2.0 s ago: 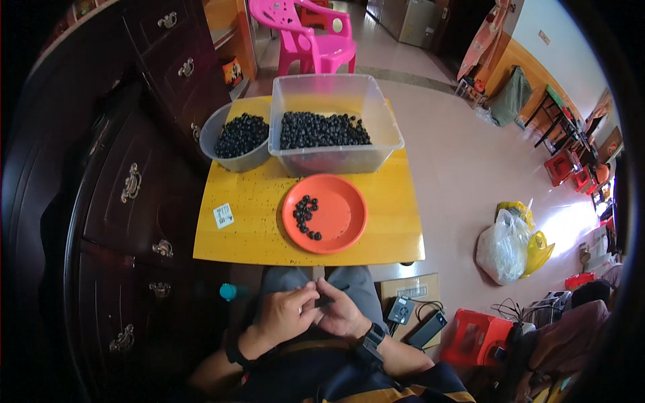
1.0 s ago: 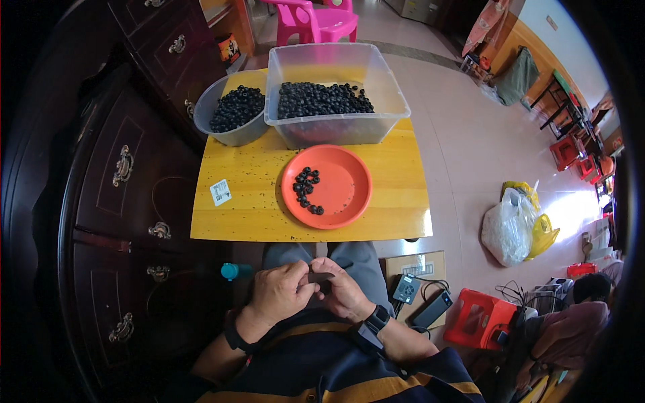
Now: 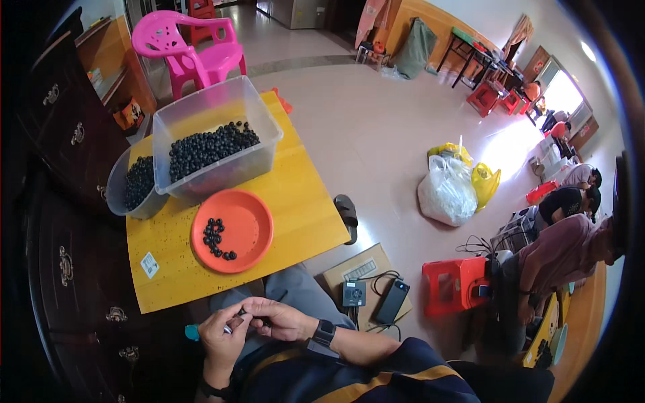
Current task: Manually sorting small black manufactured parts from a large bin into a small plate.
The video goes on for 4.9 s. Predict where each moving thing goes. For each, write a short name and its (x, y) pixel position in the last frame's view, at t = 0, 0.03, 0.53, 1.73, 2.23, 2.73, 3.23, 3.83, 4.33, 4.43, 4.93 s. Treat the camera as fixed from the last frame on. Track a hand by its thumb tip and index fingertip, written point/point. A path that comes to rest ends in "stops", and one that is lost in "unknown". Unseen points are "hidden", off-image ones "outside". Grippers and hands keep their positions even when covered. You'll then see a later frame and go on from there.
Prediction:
small metal knife: (235, 321) (235, 322) (238, 308) (249, 309) (242, 308) (251, 312) (237, 313) (149, 242) (252, 310) stops
small black ring part: (243, 312) (243, 314) (252, 301) hidden (252, 312) hidden hidden hidden hidden hidden hidden
left hand: (247, 317)/(241, 309) (247, 317)/(240, 308) (245, 316)/(234, 310) (256, 316)/(239, 317) (258, 318)/(236, 316) (258, 318)/(239, 321) (249, 316)/(238, 308) (162, 258)/(152, 254) (250, 319)/(242, 311) (254, 321)/(246, 317) (253, 315)/(245, 311)
right hand: (249, 310)/(241, 312) (249, 308)/(241, 310) (261, 295)/(254, 296) (255, 305)/(250, 303) (256, 304)/(250, 304) (256, 307)/(251, 305) (251, 303)/(248, 307) (258, 297)/(244, 305) (256, 302)/(244, 310) (255, 306)/(246, 311) (256, 308)/(247, 309)

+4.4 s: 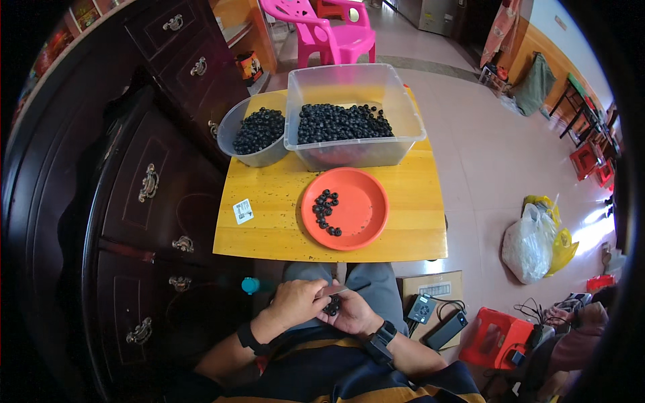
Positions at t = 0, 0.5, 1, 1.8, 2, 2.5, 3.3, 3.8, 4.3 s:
small metal knife: (332, 290) (330, 287) (316, 283) (318, 282) (324, 287) (322, 289) (325, 277) stops
handful of small black parts: (332, 305) (335, 303) (341, 303) (340, 303) (342, 303) (344, 301) (355, 296) (351, 300) (348, 300)
left hand: (328, 298)/(321, 292) (330, 293)/(325, 286) (330, 290)/(324, 289) (332, 292)/(329, 289) (334, 292)/(330, 286) (332, 288)/(329, 280) (329, 285)/(321, 281) (340, 292)/(322, 282) (337, 289)/(321, 282)
right hand: (333, 284)/(323, 286) (333, 286)/(324, 285) (335, 283)/(327, 285) (338, 281)/(332, 287) (338, 279)/(331, 285) (338, 281)/(334, 283) (353, 273)/(345, 272) (344, 277)/(338, 280) (341, 279)/(339, 282)

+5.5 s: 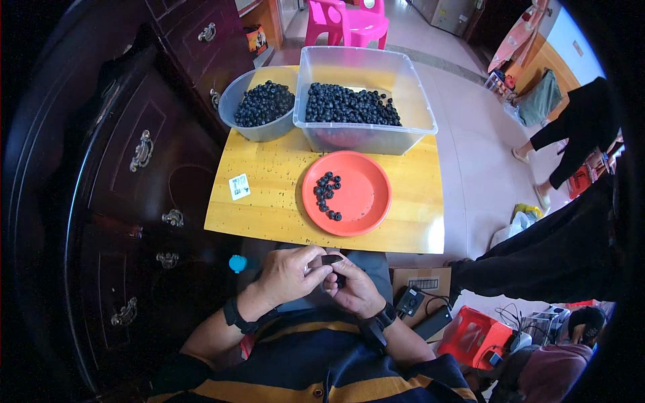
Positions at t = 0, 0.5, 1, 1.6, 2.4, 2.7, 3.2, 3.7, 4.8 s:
small metal knife: (329, 260) (262, 152) (313, 240) (317, 260) (314, 245) (308, 243) (321, 241) (330, 243) (328, 240)
handful of small black parts: (340, 281) (338, 272) (336, 280) hidden hidden (342, 281) (350, 265) (346, 269) (342, 266)
small black ring part: hidden hidden hidden hidden hidden (323, 263) (338, 244) (333, 249) hidden
left hand: (328, 268)/(321, 258) (269, 163)/(259, 157) (314, 250)/(305, 243) (321, 269)/(323, 262) (332, 257)/(331, 256) (322, 255)/(321, 250) (330, 255)/(314, 245) (335, 254)/(319, 244) (331, 247)/(318, 245)
right hand: (335, 260)/(328, 258) (340, 256)/(323, 251) (333, 255)/(321, 259) (331, 259)/(317, 265) (337, 261)/(327, 263) (335, 258)/(320, 260) (349, 241)/(335, 243) (342, 245)/(332, 246) (339, 240)/(333, 245)

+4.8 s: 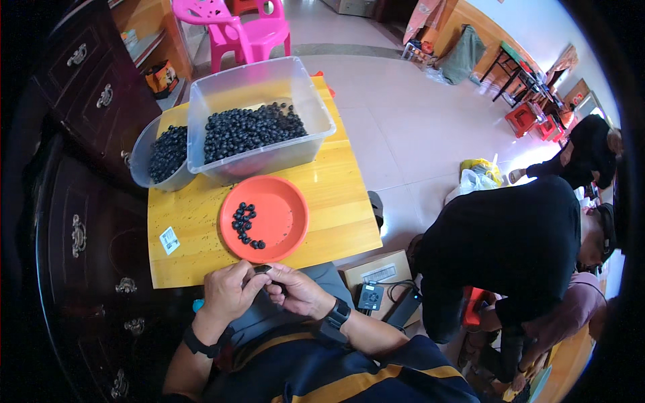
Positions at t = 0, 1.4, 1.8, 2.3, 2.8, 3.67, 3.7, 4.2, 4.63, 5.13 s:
small metal knife: (259, 270) (247, 267) (182, 201) (265, 296) (248, 292) (224, 302) (227, 301) (244, 302) (246, 306) (240, 298)
handful of small black parts: (282, 289) (274, 295) (271, 294) (271, 302) (254, 300) hidden hidden hidden hidden hidden
left hand: (264, 276)/(252, 277) (248, 278)/(240, 275) (191, 217)/(180, 215) (261, 303)/(254, 293) (240, 299)/(235, 293) (237, 304)/(231, 302) (240, 305)/(233, 304) (257, 301)/(251, 293) (259, 301)/(256, 301) (254, 305)/(237, 303)
right hand: (271, 266)/(268, 272) (263, 274)/(251, 283) (265, 269)/(245, 276) (259, 278)/(241, 282) (242, 278)/(226, 280) (241, 291)/(234, 294) (243, 292)/(235, 295) (261, 290)/(261, 297) (266, 295)/(263, 295) (263, 289)/(258, 292)

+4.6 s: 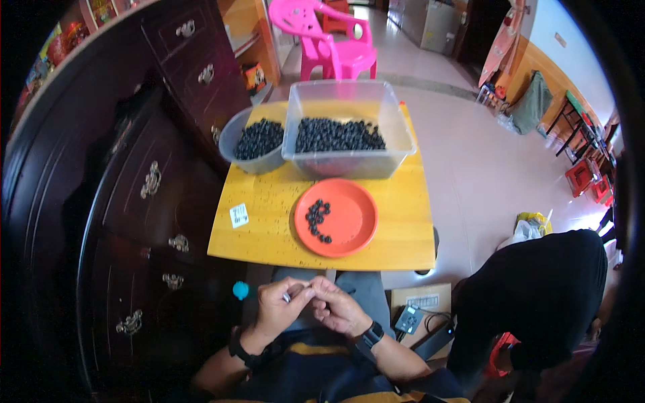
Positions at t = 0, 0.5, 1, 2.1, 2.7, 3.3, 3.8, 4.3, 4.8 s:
small metal knife: (295, 291) (292, 282) (299, 284) (286, 267) (307, 300) (317, 301) (315, 292) (298, 289) (292, 283)
left hand: (310, 290)/(307, 289) (304, 291)/(287, 286) (306, 293)/(290, 288) (281, 272)/(272, 267) (304, 310)/(295, 304) (314, 309)/(304, 306) (317, 299)/(310, 293) (307, 292)/(301, 292) (307, 291)/(311, 287)
right hand: (317, 286)/(313, 286) (317, 278)/(311, 280) (311, 282)/(309, 282) (308, 287)/(299, 288) (309, 287)/(296, 291) (312, 284)/(294, 289) (318, 278)/(299, 283) (315, 286)/(306, 287) (315, 287)/(311, 288)

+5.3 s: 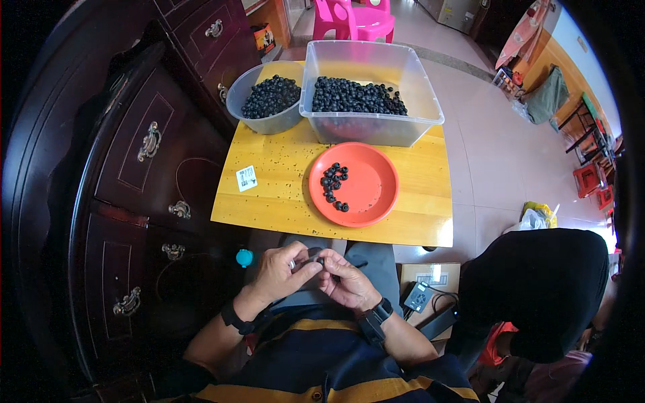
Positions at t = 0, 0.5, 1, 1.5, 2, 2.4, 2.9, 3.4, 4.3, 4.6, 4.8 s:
small metal knife: (306, 257) (317, 259) (313, 258) (318, 260) (263, 168) (316, 263) (300, 258) (293, 249) (295, 249) (303, 240) (308, 246)
left hand: (317, 265)/(305, 260) (324, 270)/(307, 262) (322, 268)/(308, 260) (317, 271)/(308, 260) (270, 181)/(259, 173) (317, 271)/(316, 258) (314, 263)/(308, 254) (310, 256)/(309, 252) (311, 254)/(312, 253) (305, 250)/(303, 248) (301, 254)/(298, 250)
right hand: (330, 259)/(323, 254) (328, 261)/(322, 256) (329, 257)/(324, 256) (324, 263)/(318, 262) (316, 253)/(308, 251) (325, 243)/(309, 245) (314, 253)/(308, 251) (315, 251)/(310, 249) (316, 252)/(314, 252) (324, 247)/(319, 247) (325, 247)/(320, 246)

